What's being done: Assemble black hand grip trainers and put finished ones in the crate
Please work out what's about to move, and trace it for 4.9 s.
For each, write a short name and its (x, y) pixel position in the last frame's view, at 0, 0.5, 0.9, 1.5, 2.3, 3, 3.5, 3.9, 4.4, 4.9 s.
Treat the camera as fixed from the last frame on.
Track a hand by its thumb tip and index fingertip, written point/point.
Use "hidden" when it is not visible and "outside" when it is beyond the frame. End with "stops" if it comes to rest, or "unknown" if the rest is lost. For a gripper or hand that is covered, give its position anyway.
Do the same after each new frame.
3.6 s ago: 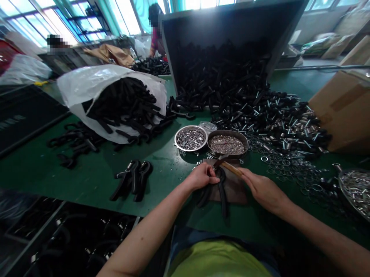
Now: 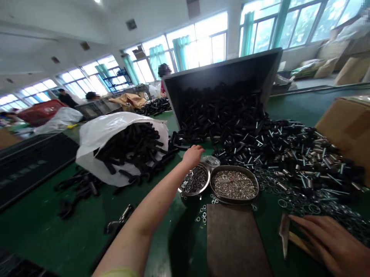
black slotted grip handle: hidden (210, 135) (181, 163) (201, 228) outside outside outside outside (242, 273) (230, 275)
silver coil spring: hidden (282, 184) (287, 184) (257, 244) (245, 260) (252, 261) (247, 259) (242, 240) (250, 242) (236, 237)
small metal nut: hidden hidden hidden hidden hidden hidden (281, 204) (266, 221) (241, 250) hidden
left hand: (200, 155)/(204, 153) (215, 139)/(217, 140) (189, 156)/(190, 157) (194, 228)/(202, 220) (237, 276)/(235, 273) outside outside (231, 240)/(250, 263) (256, 268)/(256, 271) (225, 240)/(241, 261)

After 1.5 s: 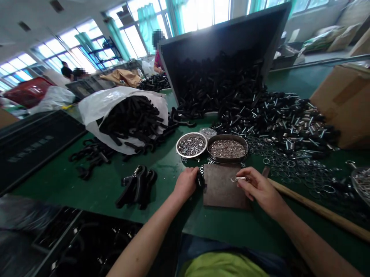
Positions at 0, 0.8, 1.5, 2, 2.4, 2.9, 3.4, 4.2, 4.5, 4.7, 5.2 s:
black slotted grip handle: (199, 178) (212, 203) (230, 200) (219, 207) (223, 198) (228, 195) (219, 197) (213, 191) (210, 194) (208, 195) (209, 185)
silver coil spring: (240, 178) (230, 186) (236, 187) (232, 188) (230, 178) (235, 178) (225, 177) (208, 174) (205, 175) (202, 174) (211, 170)
adjusting screw with black knob: hidden hidden hidden hidden hidden hidden (256, 132) (221, 185) (218, 188) (216, 188) (211, 181)
small metal nut: hidden hidden hidden (265, 161) (250, 167) (228, 183) hidden hidden hidden hidden hidden
left hand: (193, 178)/(200, 174) (224, 196)/(223, 195) (251, 210)/(245, 198) (230, 198)/(231, 202) (221, 177)/(234, 192) (237, 189)/(238, 195) (217, 178)/(228, 191) (213, 180)/(214, 183) (209, 181)/(212, 183) (207, 181)/(210, 183) (219, 189)/(208, 176)
right hand: (239, 180)/(238, 177) (228, 188)/(226, 183) (232, 191)/(228, 187) (267, 163)/(265, 164) (253, 167)/(251, 168) (235, 188)/(229, 189) (254, 132)/(257, 131) (224, 182)/(225, 187) (223, 186)/(216, 180) (219, 190)/(215, 180) (211, 172)/(215, 179)

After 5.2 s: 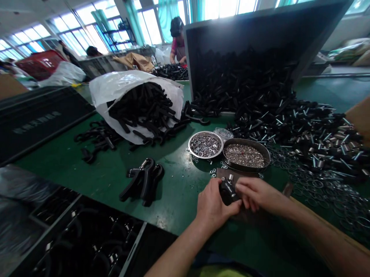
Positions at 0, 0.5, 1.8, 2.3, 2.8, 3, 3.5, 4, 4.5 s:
wooden-handled hammer: (321, 218) (321, 218) (321, 218) (321, 218) (321, 218) (321, 218) (321, 218) (339, 234) (342, 214)
black slotted grip handle: (228, 195) (232, 199) (233, 202) (232, 201) (221, 197) (227, 204) (237, 190) (233, 199) (233, 198)
silver coil spring: (231, 178) (237, 185) (239, 187) (238, 186) (225, 173) (229, 178) (241, 177) (246, 191) (245, 191)
adjusting screw with black knob: (231, 191) (234, 202) (236, 203) (235, 202) (217, 181) (222, 186) (230, 195) (238, 202) (237, 202)
small metal rivet pin: hidden hidden hidden (218, 131) (236, 161) (237, 187) (241, 186) hidden hidden
left hand: (240, 202)/(227, 184) (240, 214)/(230, 190) (238, 216)/(237, 187) (238, 217)/(236, 187) (215, 177)/(222, 180) (217, 179)/(228, 186) (243, 199)/(240, 183) (240, 216)/(235, 190) (241, 217)/(234, 190)
right hand: (232, 181)/(235, 189) (208, 145)/(208, 147) (230, 140)/(228, 142) (218, 133)/(220, 133) (237, 158)/(237, 157) (240, 189)/(241, 187) (244, 190)/(243, 188) (285, 206)/(287, 201) (319, 214)/(298, 198)

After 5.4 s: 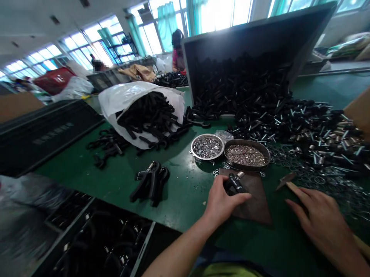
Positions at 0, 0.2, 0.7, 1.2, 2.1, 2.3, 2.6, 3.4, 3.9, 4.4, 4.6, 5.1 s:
wooden-handled hammer: (306, 198) (347, 228) (347, 228) (347, 228) (347, 228) (347, 228) (347, 228) (347, 228) (347, 228) (347, 228) (347, 228) (314, 206)
black slotted grip handle: (232, 185) (251, 202) (260, 212) (255, 212) (251, 211) (246, 219) (247, 221) (245, 219) stops
black hooked grip handle: hidden hidden (161, 138) (204, 180) (227, 195) (234, 203) (230, 205) (226, 207) stops
silver coil spring: (240, 175) (254, 178) (253, 179) (252, 180) (242, 188) (246, 195) (246, 198) (238, 190) stops
adjusting screw with black knob: (239, 187) (261, 198) (256, 194) (257, 197) (259, 205) (257, 205) (255, 204) stops
left hand: (251, 199)/(232, 182) (258, 214)/(249, 189) (170, 139)/(168, 136) (211, 156)/(210, 158) (254, 212)/(233, 175) (255, 221)/(240, 180) (252, 225)/(238, 187) (203, 146)/(204, 146) (203, 145)/(204, 144) (216, 161)/(216, 163) (223, 181)/(221, 184) (236, 198)/(236, 201)
right hand: (290, 203)/(286, 186) (254, 195)/(247, 185) (250, 192)/(249, 193) (260, 185)/(253, 188) (265, 195)/(257, 200) (247, 197)/(241, 203) (242, 201)/(245, 208) (211, 147)/(212, 146) (215, 144)/(213, 143) (241, 180)/(237, 178) (238, 181)/(233, 181) (301, 202)/(308, 201)

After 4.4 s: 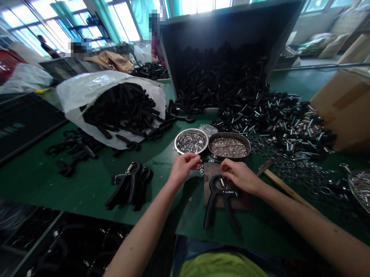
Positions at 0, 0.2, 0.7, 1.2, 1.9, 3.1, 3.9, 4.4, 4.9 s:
wooden-handled hammer: (292, 192) (292, 192) (287, 189) (252, 188) (285, 207) hidden (266, 169) stops
black slotted grip handle: (230, 210) (230, 210) (229, 210) (230, 209) (230, 211) (211, 195) stops
black hooked grip handle: (211, 201) (211, 201) (212, 201) (213, 200) (212, 197) (229, 198) stops
silver coil spring: (223, 183) (223, 183) (223, 182) (224, 182) (224, 183) (222, 176) stops
adjusting screw with black knob: (234, 193) (234, 193) (236, 195) (236, 195) (236, 195) (208, 179) stops
left hand: (200, 157)/(200, 158) (207, 176)/(205, 179) (221, 191)/(221, 193) (223, 195)/(221, 194) (217, 201)/(214, 188) (208, 153)/(209, 150) (208, 131)/(206, 127) (206, 129)/(205, 128) (217, 149)/(216, 150)
right hand: (225, 173)/(221, 171) (222, 174)/(217, 174) (277, 187)/(283, 185) (255, 191)/(242, 178) (278, 211)/(257, 193) (206, 130)/(207, 126) (229, 147)/(228, 147) (225, 171)/(225, 172) (225, 173)/(223, 172)

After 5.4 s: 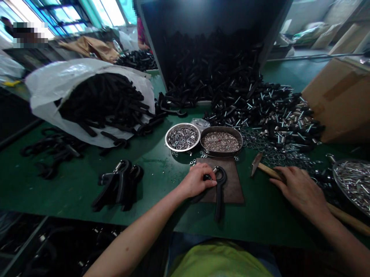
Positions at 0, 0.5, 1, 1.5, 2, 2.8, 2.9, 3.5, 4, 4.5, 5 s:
wooden-handled hammer: (280, 178) (265, 165) (241, 173) (254, 175) (252, 183) (261, 193) (264, 202) (246, 184) (275, 183) (302, 205) (302, 205)
silver coil spring: (216, 170) (216, 169) hidden hidden hidden (214, 171) (213, 172) (213, 172) (214, 171) (210, 173) (206, 173)
left hand: (216, 183)/(215, 182) (215, 181)/(214, 179) (215, 182)/(214, 180) (218, 183)/(215, 180) (216, 183)/(214, 180) (213, 193)/(208, 176) (213, 196)/(208, 177) (213, 193)/(209, 177) (215, 175)/(213, 170) (207, 187)/(206, 179) (204, 186)/(202, 179)
right hand: (272, 177)/(273, 172) (267, 171)/(256, 161) (247, 175)/(238, 165) (259, 178)/(247, 168) (260, 187)/(246, 176) (268, 201)/(252, 184) (263, 204)/(247, 188) (254, 188)/(241, 175) (277, 187)/(270, 172) (236, 174)/(230, 172) (220, 171)/(218, 172)

